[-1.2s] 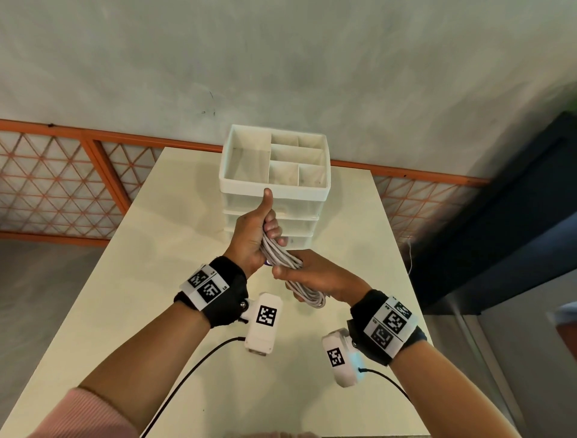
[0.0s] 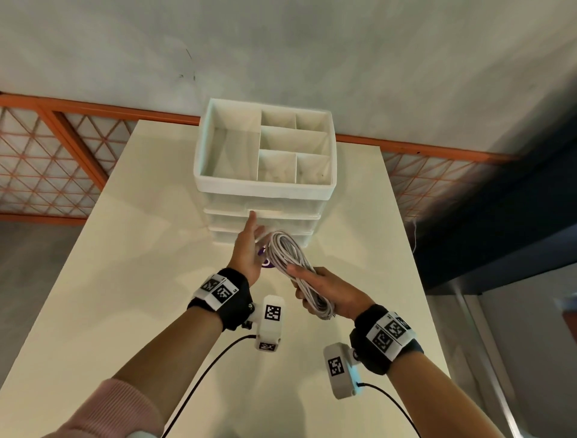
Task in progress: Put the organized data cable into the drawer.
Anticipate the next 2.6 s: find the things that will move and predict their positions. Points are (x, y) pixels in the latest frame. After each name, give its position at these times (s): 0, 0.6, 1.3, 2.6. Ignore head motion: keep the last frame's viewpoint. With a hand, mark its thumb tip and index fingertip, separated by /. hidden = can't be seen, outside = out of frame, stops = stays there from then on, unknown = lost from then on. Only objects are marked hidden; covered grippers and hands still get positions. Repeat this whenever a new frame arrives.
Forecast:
coiled white data cable: (298, 272) (301, 247) (270, 244) (274, 243)
clear plastic drawer: (261, 238) (250, 249) (246, 260) (249, 256)
left hand: (256, 212)/(270, 224) (247, 248)/(264, 261) (246, 266)/(260, 278) (246, 263)/(261, 276)
right hand: (286, 266)/(294, 285) (287, 247)/(297, 264) (250, 240)/(262, 252) (256, 237)/(303, 258)

